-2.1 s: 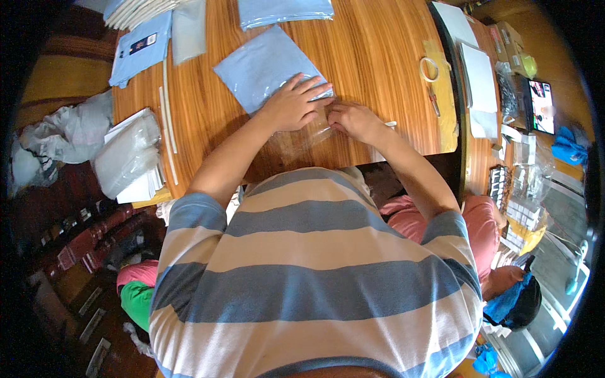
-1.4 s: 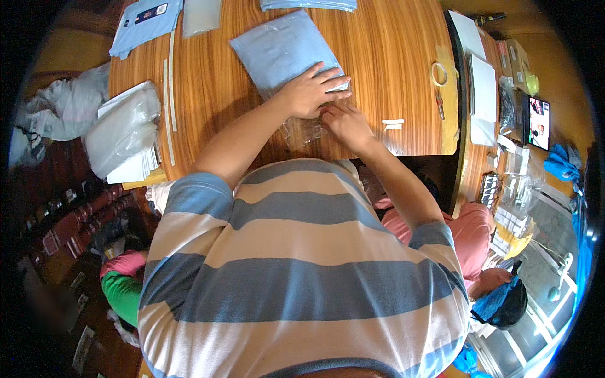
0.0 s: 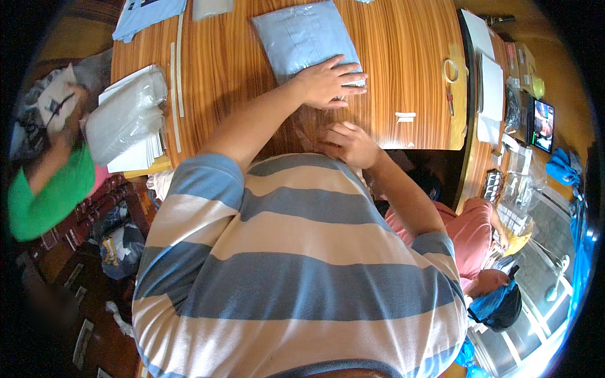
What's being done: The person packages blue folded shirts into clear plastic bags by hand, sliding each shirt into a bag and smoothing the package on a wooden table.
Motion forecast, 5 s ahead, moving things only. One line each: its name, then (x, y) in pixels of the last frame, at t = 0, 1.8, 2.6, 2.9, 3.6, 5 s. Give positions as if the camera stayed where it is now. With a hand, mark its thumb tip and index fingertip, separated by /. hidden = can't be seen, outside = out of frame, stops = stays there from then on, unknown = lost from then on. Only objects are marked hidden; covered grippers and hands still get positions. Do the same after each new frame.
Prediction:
bagged blue folded shirt: (307, 45) (304, 67) (304, 54) (310, 74) (316, 71) (309, 92)
left hand: (346, 103)/(364, 89) (267, 72)/(263, 78) (310, 90)/(308, 61) (294, 85)/(305, 54) (320, 88)/(318, 63) (278, 84)/(276, 78)
right hand: (327, 155)/(317, 142) (349, 71)/(348, 83) (322, 61)/(338, 38) (326, 87)/(332, 59) (304, 84)/(326, 53) (349, 91)/(355, 93)

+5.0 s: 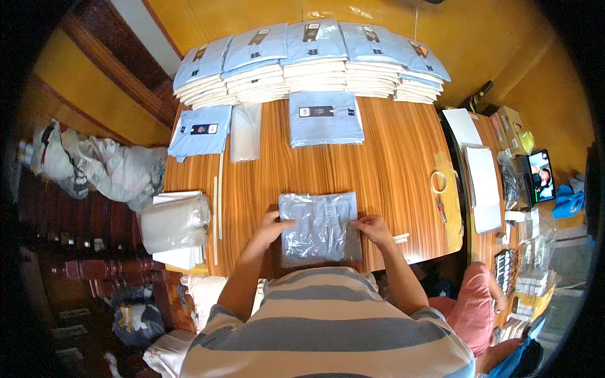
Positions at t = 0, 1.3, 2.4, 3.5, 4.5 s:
bagged blue folded shirt: (320, 228) (327, 115) stops
blue folded shirt with dark tag: (200, 131) (200, 131) (201, 133) (296, 216) (300, 226)
left hand: (295, 222)/(294, 216) (306, 119)/(295, 116) (231, 154)/(237, 150) (261, 218)/(270, 210) (271, 232)/(257, 214)
right hand: (351, 224)/(358, 224) (355, 119)/(365, 120) (222, 128)/(235, 127) (336, 219)/(341, 207) (331, 226)/(337, 207)

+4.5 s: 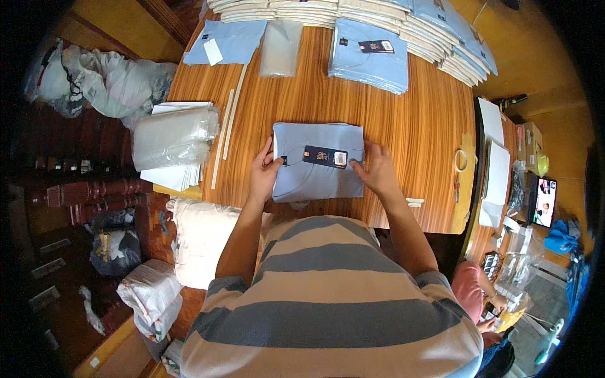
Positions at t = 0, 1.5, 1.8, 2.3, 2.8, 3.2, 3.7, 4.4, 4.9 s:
blue folded shirt with dark tag: (318, 161) (338, 159) stops
clear plastic bag: (281, 48) (286, 51) (282, 45) (287, 39) (354, 37) (353, 90) (362, 139) (377, 119) (349, 113)
left hand: (282, 161)/(271, 139) (293, 112)/(282, 97) (291, 76)/(273, 56) (305, 85)/(287, 63) (337, 58)/(337, 57) (337, 78)/(347, 81) (360, 115)/(362, 119) (349, 120)/(351, 117) (332, 118)/(326, 107)
right hand: (351, 169)/(362, 152) (285, 60)/(294, 60) (292, 60)/(299, 60) (305, 26)/(311, 31) (414, 55)/(394, 49) (403, 122)/(392, 118) (413, 138)/(431, 125) (395, 102)/(393, 100) (391, 103)/(366, 109)

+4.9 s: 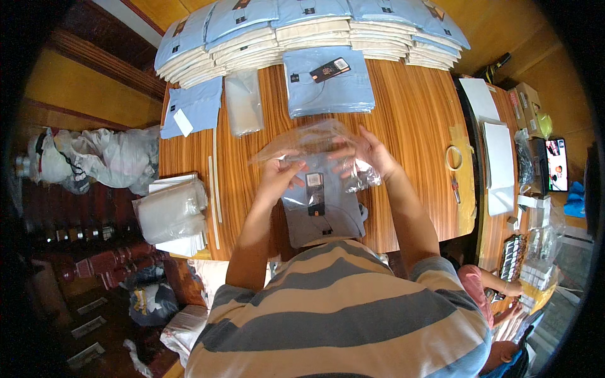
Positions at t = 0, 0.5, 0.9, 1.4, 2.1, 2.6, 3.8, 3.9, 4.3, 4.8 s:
clear plastic bag: (317, 156) (303, 121) (315, 114) (312, 95) (310, 139) (308, 148) (307, 177) (305, 175) (305, 186) (307, 186)
left hand: (303, 163)/(298, 151) (297, 146)/(299, 145) (291, 123)/(292, 124) (275, 106)/(275, 104) (286, 161)/(281, 157) (291, 178)/(287, 175) (286, 209)/(277, 204) (285, 210)/(275, 205) (286, 220)/(277, 216) (292, 226)/(289, 223)
right hand: (358, 130)/(336, 142) (347, 123)/(346, 128) (348, 112)/(346, 118) (357, 98)/(357, 97) (345, 153)/(351, 150) (353, 166)/(356, 162) (354, 203)/(360, 185) (354, 204)/(358, 185) (353, 207)/(355, 201) (352, 205)/(356, 199)

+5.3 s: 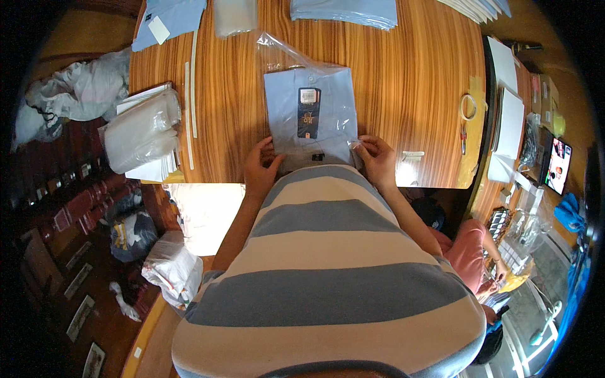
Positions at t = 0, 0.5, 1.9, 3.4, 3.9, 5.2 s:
blue folded shirt with dark tag: (311, 117) (313, 116) (303, 98) (300, 93) (306, 81) (317, 74)
clear plastic bag: (308, 102) (311, 101) (307, 103) (308, 102) (311, 90) (319, 88)
left hand: (283, 157)/(272, 140) (280, 151)/(283, 145) (308, 173)/(320, 139) (319, 119)/(331, 98) (362, 134)/(373, 113) (350, 124)/(366, 111)
right hand: (357, 148)/(360, 139) (358, 143)/(361, 134) (337, 127)/(333, 140) (356, 135)/(360, 122) (372, 136)/(372, 123) (362, 147)/(365, 137)

